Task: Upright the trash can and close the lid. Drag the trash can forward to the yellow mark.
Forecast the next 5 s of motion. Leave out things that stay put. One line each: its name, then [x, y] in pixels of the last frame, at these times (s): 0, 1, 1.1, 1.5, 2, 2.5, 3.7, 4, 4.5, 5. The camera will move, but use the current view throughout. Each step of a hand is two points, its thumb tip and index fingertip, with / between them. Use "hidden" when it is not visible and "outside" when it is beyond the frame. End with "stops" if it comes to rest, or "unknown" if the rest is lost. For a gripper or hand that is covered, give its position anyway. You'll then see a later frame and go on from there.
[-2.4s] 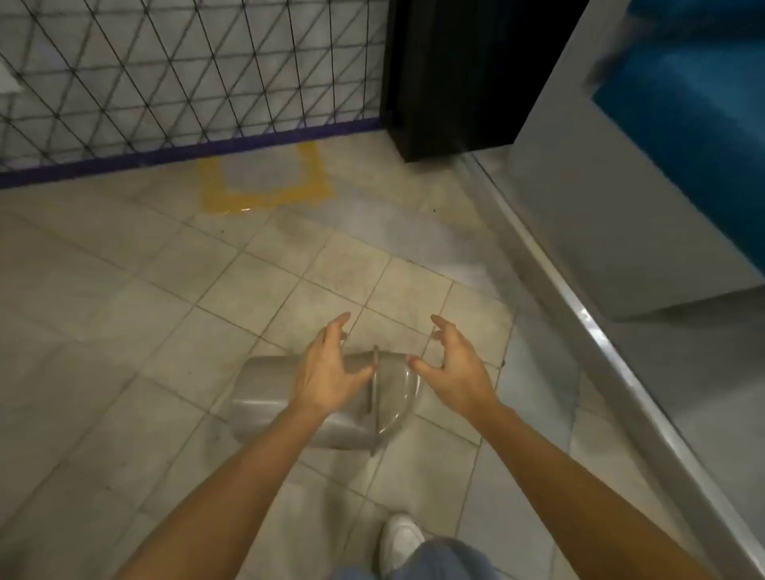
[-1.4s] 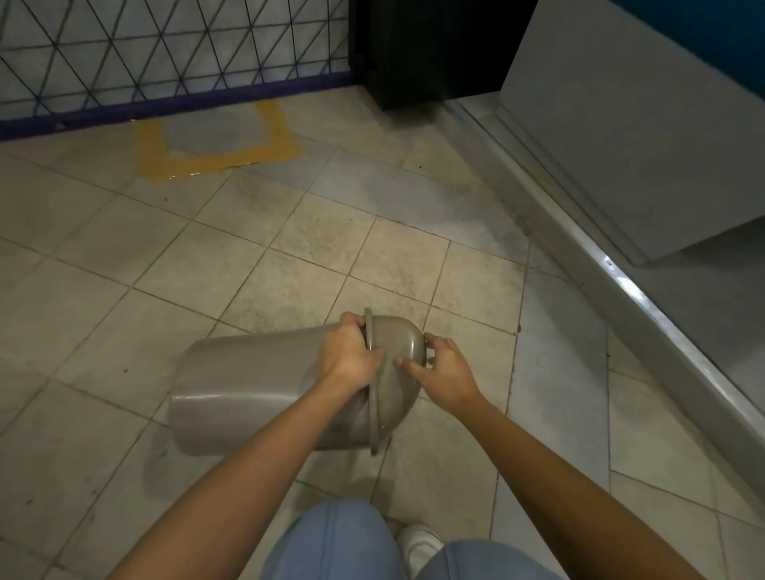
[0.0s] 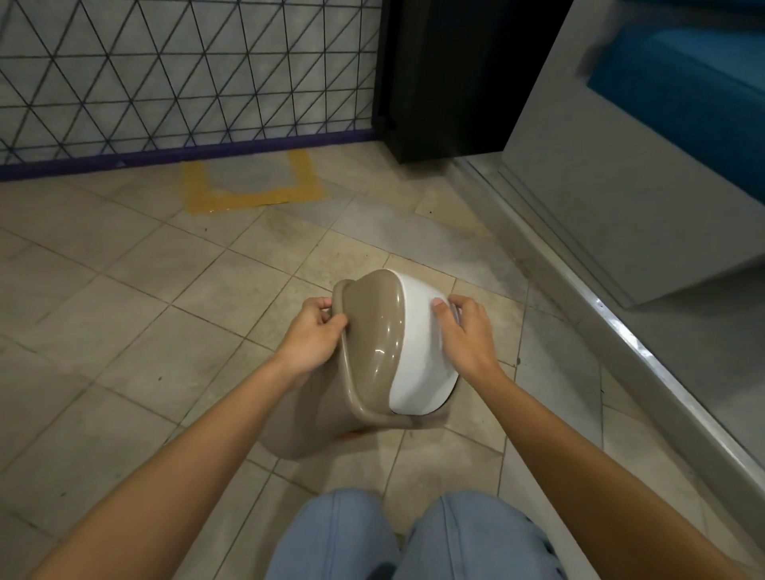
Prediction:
beige trash can with white swing lid: [365, 359] [359, 349] [358, 352] [355, 356] [354, 357] [352, 352] [333, 304] [330, 294] [321, 271] [314, 251]
left hand: [344, 314]/[339, 303] [281, 325]/[283, 321] [283, 332]/[286, 325] [277, 339]/[282, 325] [278, 337]/[265, 311] [333, 434]/[280, 337] [302, 360]/[270, 313] [301, 347]/[268, 304] [304, 310]/[272, 269] [297, 280]/[249, 260]
right hand: [438, 298]/[449, 293] [415, 303]/[424, 325] [413, 310]/[425, 324] [402, 328]/[419, 330] [382, 407]/[419, 313] [377, 418]/[421, 313] [360, 350]/[397, 281] [356, 337]/[390, 269] [347, 312]/[380, 243] [340, 287]/[362, 246]

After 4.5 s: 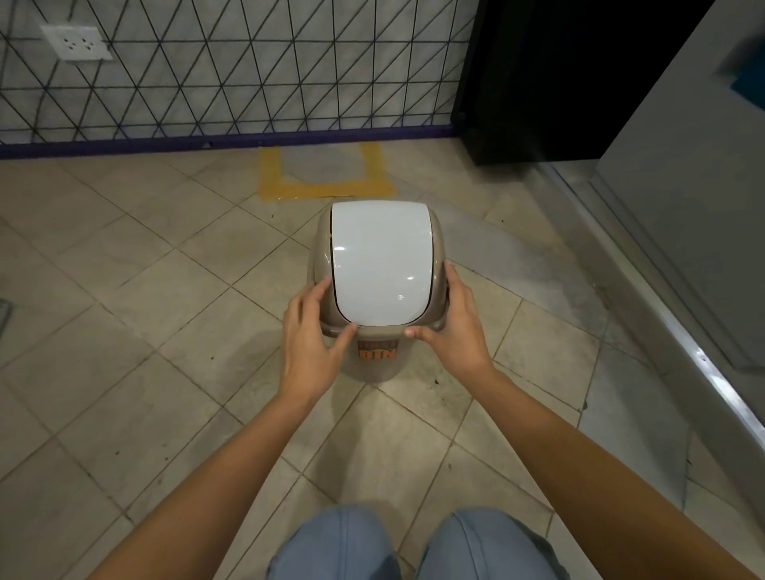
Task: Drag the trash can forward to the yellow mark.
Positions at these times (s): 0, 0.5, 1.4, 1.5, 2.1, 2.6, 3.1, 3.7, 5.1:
beige trash can with white swing lid: [379, 283] [374, 258] [365, 215] [365, 210] [358, 187] [352, 170] [348, 156] [335, 132] [317, 121]
left hand: [355, 323]/[328, 275] [352, 287]/[307, 260] [350, 240]/[309, 211] [350, 235]/[309, 206] [344, 208]/[306, 184] [339, 193]/[298, 157] [335, 182]/[302, 144] [324, 158]/[291, 121] [311, 143]/[269, 116]
right hand: [400, 331]/[448, 259] [397, 301]/[426, 258] [386, 253]/[415, 214] [385, 248]/[414, 209] [379, 219]/[405, 185] [374, 205]/[397, 149] [370, 190]/[389, 138] [355, 165]/[374, 117] [337, 149]/[358, 115]

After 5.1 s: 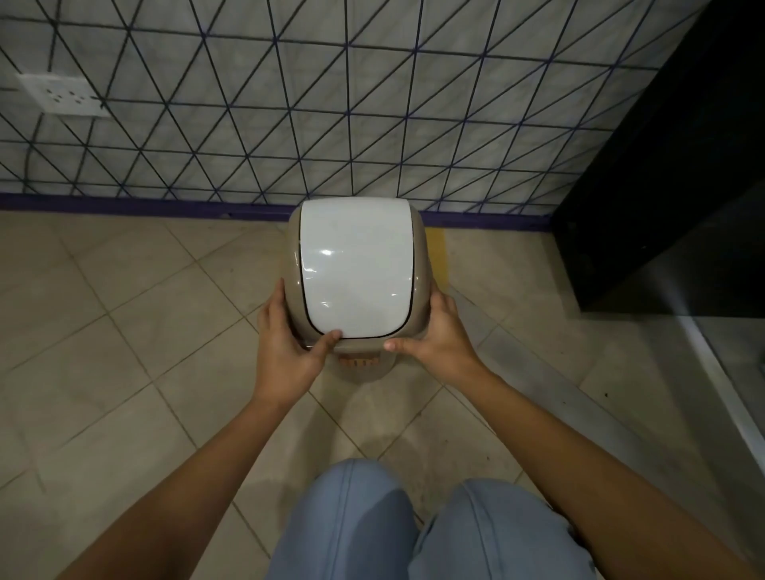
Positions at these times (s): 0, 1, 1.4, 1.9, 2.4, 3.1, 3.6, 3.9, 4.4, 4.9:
beige trash can with white swing lid: [357, 288] [358, 267] [358, 253] [361, 238] [357, 241] [361, 216] [361, 198] [367, 190] [368, 181] [370, 171]
left hand: [341, 329]/[283, 276] [341, 304]/[285, 248] [341, 285]/[287, 232] [343, 265]/[290, 215] [351, 281]/[290, 209] [355, 255]/[298, 181] [351, 239]/[303, 167] [356, 226]/[311, 156] [356, 218]/[315, 149] [358, 207]/[318, 138]
right hand: [381, 345]/[425, 274] [379, 320]/[422, 254] [377, 303]/[416, 240] [383, 283]/[422, 220] [377, 292]/[422, 201] [381, 261]/[421, 182] [382, 242]/[421, 169] [386, 233]/[428, 162] [388, 221]/[426, 152] [389, 209]/[428, 144]

